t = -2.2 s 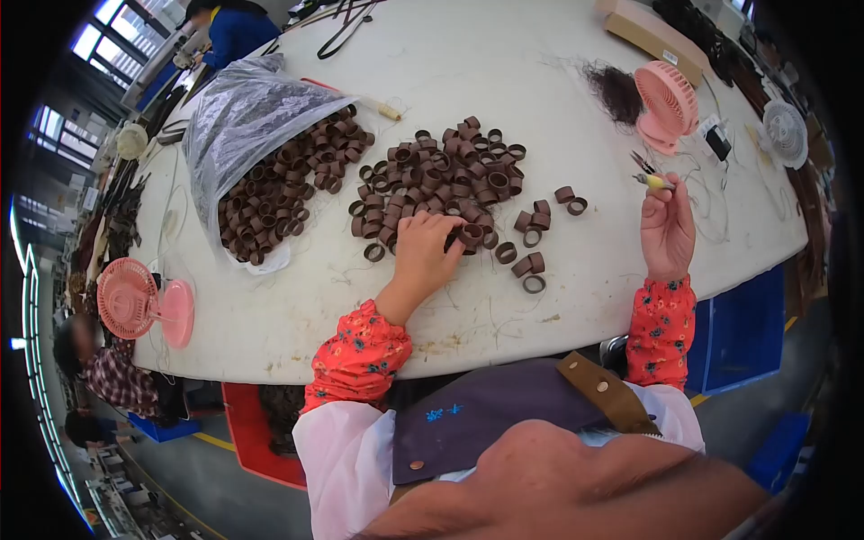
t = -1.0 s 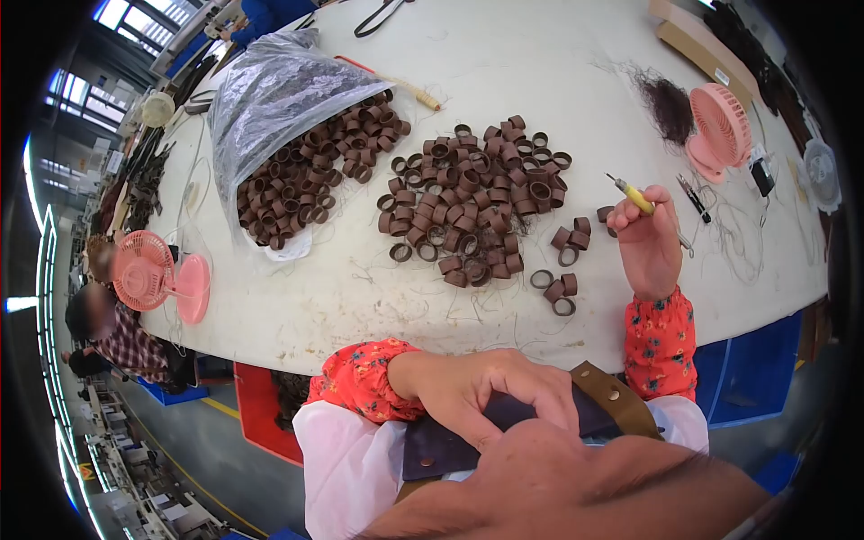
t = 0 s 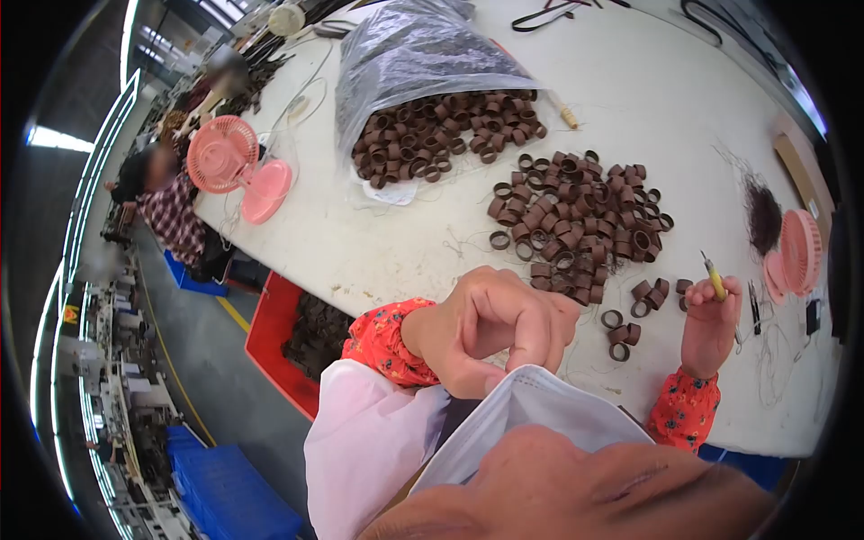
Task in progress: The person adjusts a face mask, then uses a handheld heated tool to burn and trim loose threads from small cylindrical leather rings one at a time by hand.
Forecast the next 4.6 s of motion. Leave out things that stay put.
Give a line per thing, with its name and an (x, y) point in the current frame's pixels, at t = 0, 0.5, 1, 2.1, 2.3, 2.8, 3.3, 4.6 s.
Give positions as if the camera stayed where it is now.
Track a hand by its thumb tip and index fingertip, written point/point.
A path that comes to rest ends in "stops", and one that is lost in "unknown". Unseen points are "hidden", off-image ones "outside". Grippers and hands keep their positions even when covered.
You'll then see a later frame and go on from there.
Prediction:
heated pen tool with yellow grip: (717, 283) (714, 285) (714, 287) (708, 300) (708, 302) (680, 303) (665, 321) (666, 316)
left hand: (500, 406)/(502, 383) (371, 440)/(425, 422) (377, 473)/(445, 456) (547, 426)/(611, 429) (601, 321)/(629, 300) (596, 305)/(608, 285) (616, 341)/(614, 315) (611, 300)/(614, 293)
right hand: (734, 299)/(723, 282) (728, 300)/(717, 279) (728, 301)/(717, 282) (716, 305)/(703, 279) (709, 300)/(699, 279) (665, 299)/(658, 289) (630, 326)/(644, 313) (633, 313)/(644, 301)

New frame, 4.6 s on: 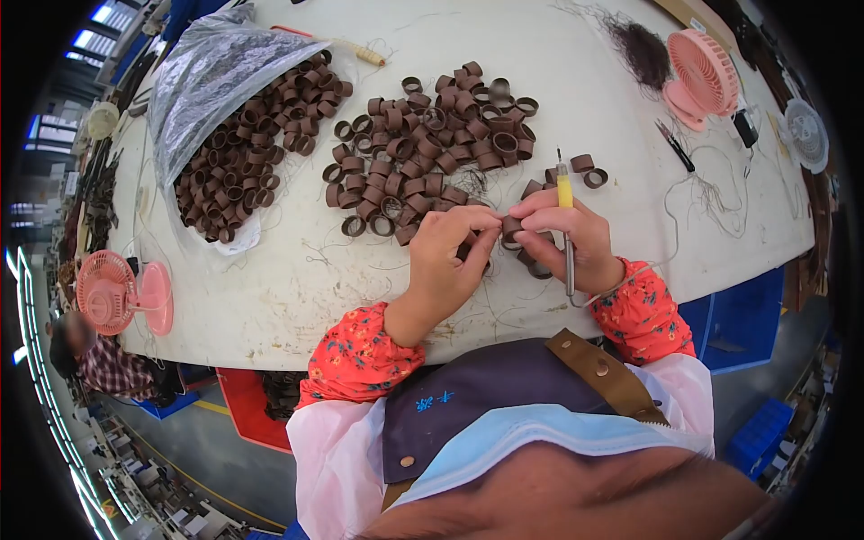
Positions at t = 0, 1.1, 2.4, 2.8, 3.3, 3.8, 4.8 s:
heated pen tool with yellow grip: (567, 223) (580, 210) (576, 209) (580, 209) (553, 233) (560, 223) (574, 206)
brown leather ring: (510, 228) (509, 244) (508, 246) (503, 239) (513, 234) (501, 238) (502, 240)
right hand: (524, 236)/(528, 222) (564, 212)/(537, 227) (556, 212)/(536, 230) (551, 219)/(538, 209) (526, 241)/(528, 225) (533, 227)/(531, 203) (550, 212)/(530, 220)

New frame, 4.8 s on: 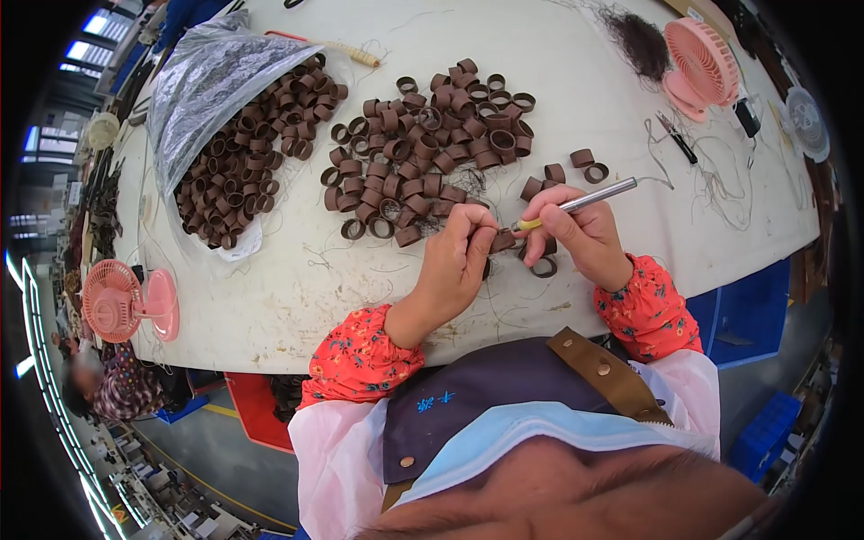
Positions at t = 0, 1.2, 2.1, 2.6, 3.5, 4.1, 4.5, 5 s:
heated pen tool with yellow grip: (572, 205) (544, 229) (552, 220) (564, 213) (582, 211) (562, 214) (555, 225) (564, 207)
brown leather ring: (501, 240) (498, 238) (509, 227) (518, 226) (496, 213) (509, 216) (507, 224) (501, 216)
left hand: (490, 227)/(488, 224) (485, 223)/(480, 216) (507, 251)/(498, 244) (509, 251)/(500, 244) (490, 234)/(485, 232) (494, 248)/(503, 245) (507, 248)/(498, 235) (501, 239)/(492, 236)
right hand: (548, 212)/(528, 220) (519, 232)/(512, 213) (530, 231)/(534, 215) (543, 217)/(543, 204) (555, 217)/(535, 209) (527, 220)/(529, 200) (526, 232)/(529, 216) (539, 206)/(533, 182)

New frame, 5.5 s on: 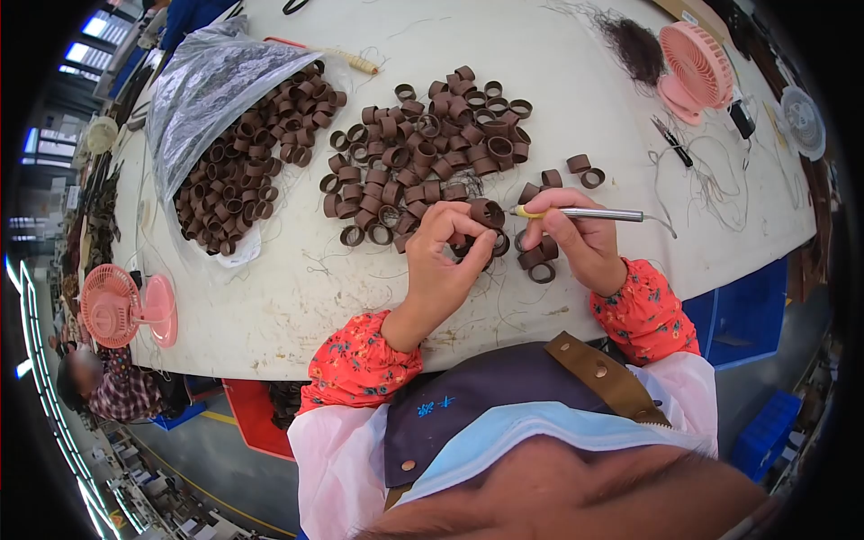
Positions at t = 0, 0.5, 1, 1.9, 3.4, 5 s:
heated pen tool with yellow grip: (576, 212) (538, 234) (555, 214) (549, 221) (552, 226) (569, 204)
brown leather ring: (487, 213) (473, 203) hidden hidden hidden hidden
brown leather ring: hidden hidden (513, 221) (508, 242) (512, 243) (503, 249)
left hand: (489, 237)/(481, 233) (476, 222)/(471, 221) (454, 208)/(439, 186) (497, 237)/(497, 228) (494, 240)/(497, 234) (492, 236)/(491, 236)
right hand: (553, 218)/(530, 210) (516, 242)/(511, 225) (529, 225)/(532, 215) (515, 244)/(521, 220) (517, 247)/(530, 230) (562, 208)/(533, 219)

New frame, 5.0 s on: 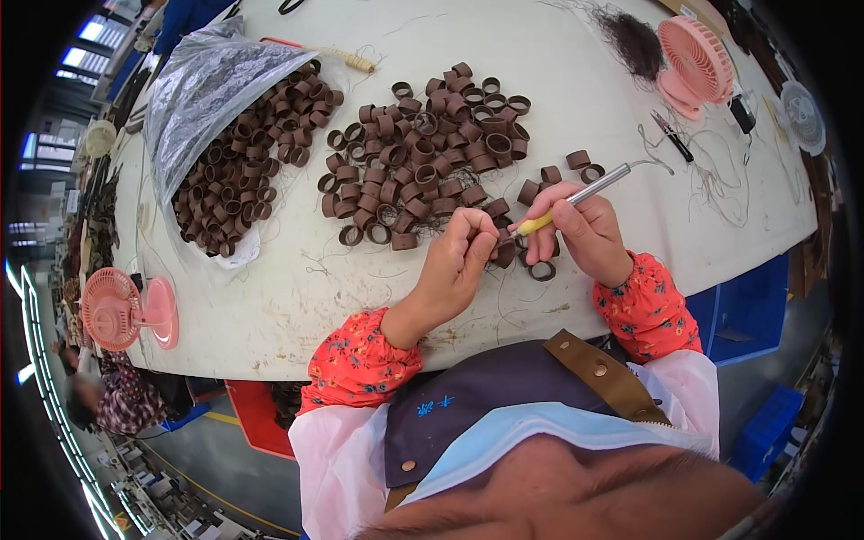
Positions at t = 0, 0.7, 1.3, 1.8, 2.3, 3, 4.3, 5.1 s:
heated pen tool with yellow grip: (568, 201) (566, 202) (569, 201) (551, 217) (541, 224) (565, 205) (551, 210) (562, 193)
brown leather ring: (502, 247) (501, 248) (500, 246) (511, 224) (499, 236) (493, 241) (505, 215) (493, 213)
left hand: (491, 234)/(489, 234) (491, 233)/(488, 234) (487, 230)/(486, 229) (491, 230)/(495, 210) (477, 222)/(482, 220) (480, 224)/(479, 223) (502, 241)/(492, 225) (491, 237)/(483, 236)
right hand: (561, 205)/(532, 216) (558, 204)/(529, 218) (562, 206)/(533, 214) (524, 230)/(526, 209) (520, 237)/(518, 210) (555, 206)/(528, 214) (528, 218)/(531, 204) (550, 196)/(535, 180)

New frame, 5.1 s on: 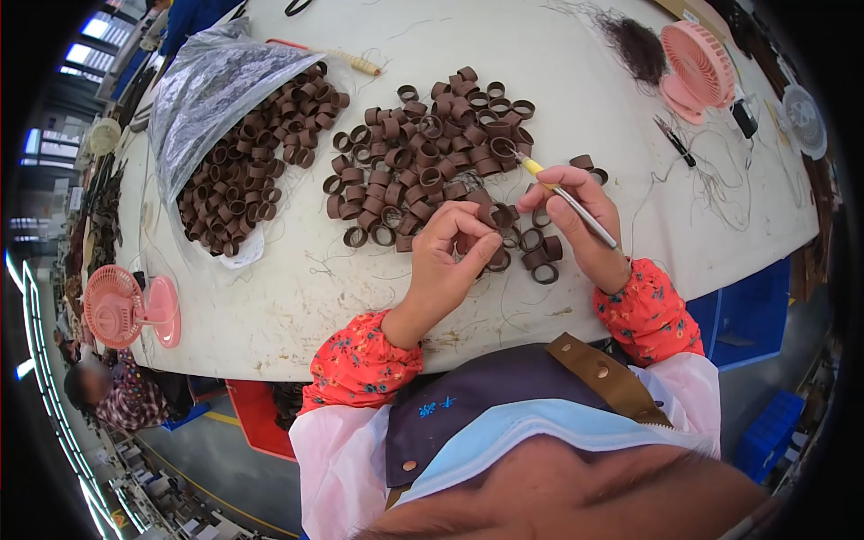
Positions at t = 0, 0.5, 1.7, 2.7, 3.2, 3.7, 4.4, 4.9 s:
heated pen tool with yellow grip: (566, 197) (576, 209) (552, 230) (575, 212) (577, 209) (530, 241) (543, 218) (556, 219)
brown leather ring: (497, 216) (494, 213) (507, 231) (488, 214) (481, 208) (451, 182) hidden hidden
brown leather ring: hidden hidden hidden hidden hidden (509, 255) (512, 232) (513, 229)
left hand: (495, 240)/(487, 238) (491, 235)/(483, 232) (508, 256)/(501, 247) (488, 234)/(481, 234) (486, 231)/(478, 230) (459, 214)/(453, 200) (500, 243)/(500, 238) (497, 242)/(492, 206)
right hand: (553, 200)/(539, 183) (566, 209)/(542, 205) (525, 239)/(530, 224) (561, 216)/(538, 209) (557, 216)/(539, 206) (522, 252)/(510, 238) (527, 232)/(519, 212) (527, 235)/(527, 212)

